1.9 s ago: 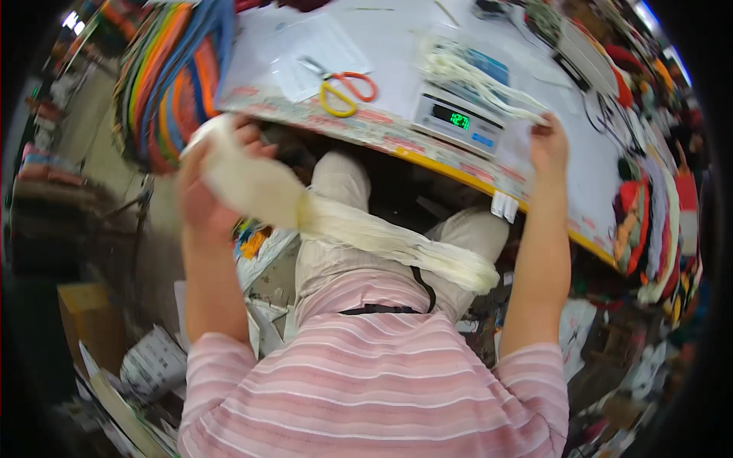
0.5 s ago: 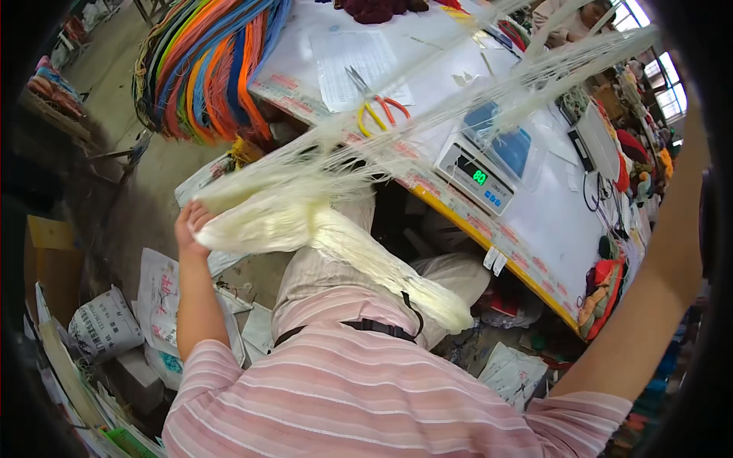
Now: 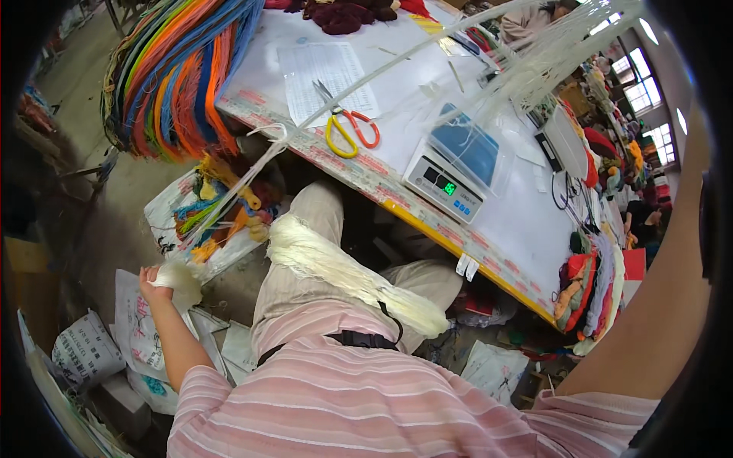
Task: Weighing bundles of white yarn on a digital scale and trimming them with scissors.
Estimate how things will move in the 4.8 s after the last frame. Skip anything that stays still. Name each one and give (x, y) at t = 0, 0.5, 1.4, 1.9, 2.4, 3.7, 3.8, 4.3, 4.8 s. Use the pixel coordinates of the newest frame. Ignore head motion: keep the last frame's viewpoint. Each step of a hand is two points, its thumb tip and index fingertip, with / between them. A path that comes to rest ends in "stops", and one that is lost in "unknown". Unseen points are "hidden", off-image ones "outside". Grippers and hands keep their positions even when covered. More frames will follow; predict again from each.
large white yarn hank: (178, 283) (189, 282) (200, 228) (211, 247) (297, 240) (295, 243) (296, 244) (291, 243) (285, 246)
small white yarn bundle: hidden (530, 95) (474, 150) (469, 147) (415, 183) (405, 199) stops
left hand: (142, 265)/(145, 274) (139, 279)/(144, 282) (118, 198)/(130, 190) (142, 205)/(176, 182) (295, 202)/(338, 191) (316, 216)/(343, 205) (312, 216)/(342, 206) (306, 220)/(338, 207) (298, 225)/(333, 208)

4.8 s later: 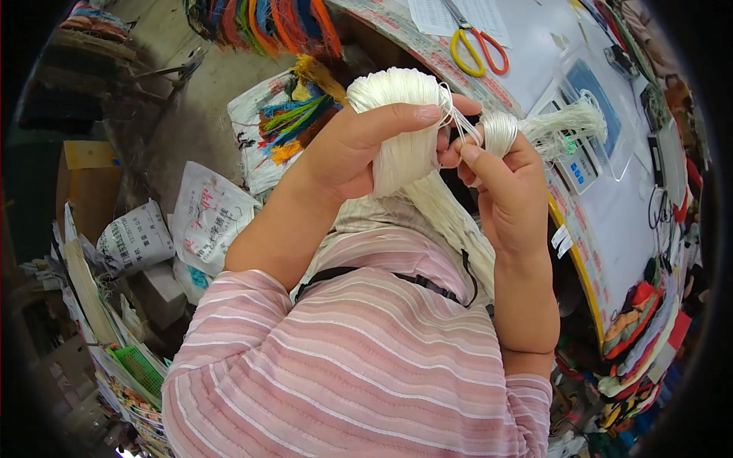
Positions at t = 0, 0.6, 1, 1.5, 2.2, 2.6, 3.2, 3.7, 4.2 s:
large white yarn hank: (401, 135) (409, 138) (394, 139) (392, 144) (391, 139) (384, 138) (374, 105) (469, 145) (489, 178)
small white yarn bundle: (543, 125) (543, 126) (540, 131) (537, 131) (535, 130) (534, 127) (539, 126) (568, 140) (556, 151)
left hand: (429, 108)/(468, 108) (422, 86)/(466, 103) (385, 71)/(456, 95) (390, 76)/(460, 104) (392, 79)/(455, 97) (378, 77)/(449, 95) (411, 131)/(429, 123) (516, 191)/(510, 186) (530, 218)/(526, 212)
right hand: (468, 151)/(465, 137) (457, 130)/(456, 120) (458, 146)/(451, 126) (444, 137)/(435, 113) (442, 139)/(434, 109) (437, 134)/(431, 106) (466, 139)/(463, 137) (504, 198)/(512, 183) (564, 257)/(556, 257)

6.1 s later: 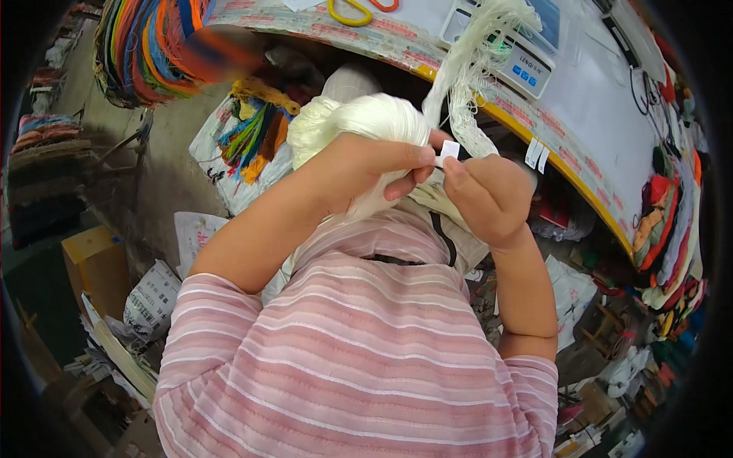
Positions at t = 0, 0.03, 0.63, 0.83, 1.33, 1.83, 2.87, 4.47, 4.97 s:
large white yarn hank: (361, 124) (364, 125) (360, 113) (339, 105) (176, 154) (212, 142) (143, 163) (197, 235) (153, 184)
small white yarn bundle: (464, 69) (463, 67) (463, 68) (453, 62) (574, 229) (403, 176) hidden hidden hidden
left hand: (429, 159)/(441, 141) (428, 157)/(440, 145) (429, 151)/(425, 151) (397, 139)/(413, 130) (79, 143)/(82, 121) (196, 117)/(203, 102) (139, 152)/(142, 82) (142, 252)/(142, 243) (72, 254)/(65, 224)
right hand: (451, 174)/(451, 165) (452, 173)/(450, 165) (440, 180)/(436, 169) (445, 180)/(447, 178) (697, 259)/(692, 252) (555, 258)/(559, 249) (169, 133)/(168, 122) unknown

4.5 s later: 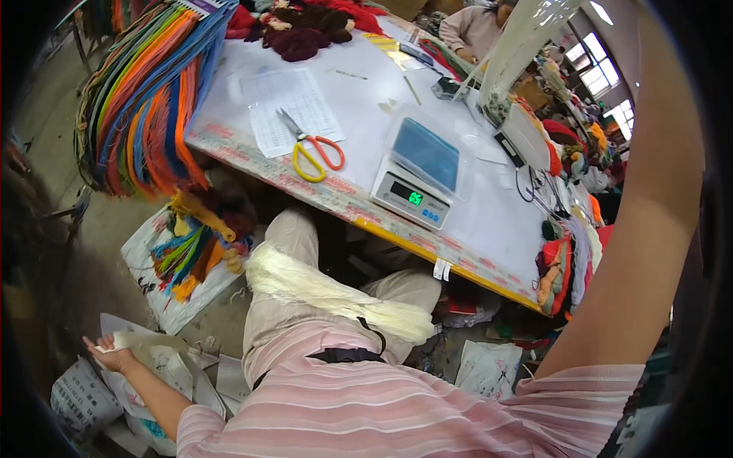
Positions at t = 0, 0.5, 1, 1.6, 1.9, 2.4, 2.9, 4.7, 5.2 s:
large white yarn hank: (143, 341) (137, 285) (159, 287) (178, 273) (193, 259) (273, 235) (257, 237) (190, 298) (174, 340)
small white yarn bundle: hidden (451, 124) (435, 155) (435, 155) (438, 155) (369, 180) (348, 192) hidden hidden
left hand: (89, 344)/(86, 334) (44, 324)/(38, 286) (76, 252)/(80, 237) (94, 247)/(103, 233) (116, 229)/(128, 218) (313, 226)/(328, 209) (301, 235)/(311, 204) (117, 301)/(121, 299) (129, 338)/(132, 336)

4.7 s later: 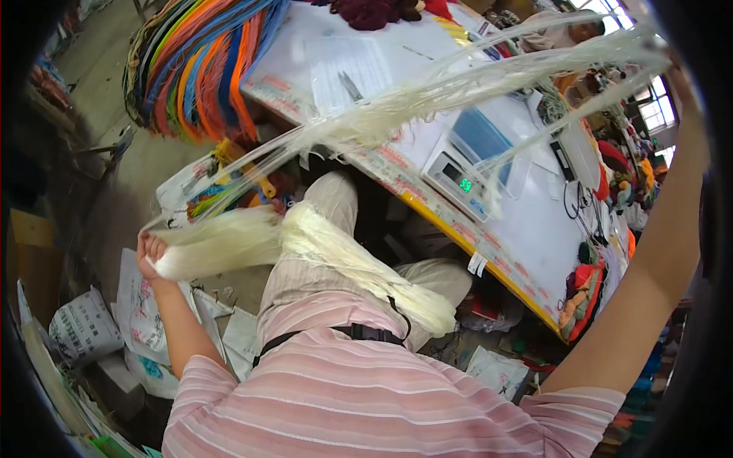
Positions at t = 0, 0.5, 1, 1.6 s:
large white yarn hank: (215, 244) (190, 284) (206, 259) (204, 236)
small white yarn bundle: hidden hidden (525, 96) (484, 150)
left hand: (140, 235)/(144, 233) (145, 275)/(148, 273) (141, 251)/(144, 252) (130, 208)/(133, 209)

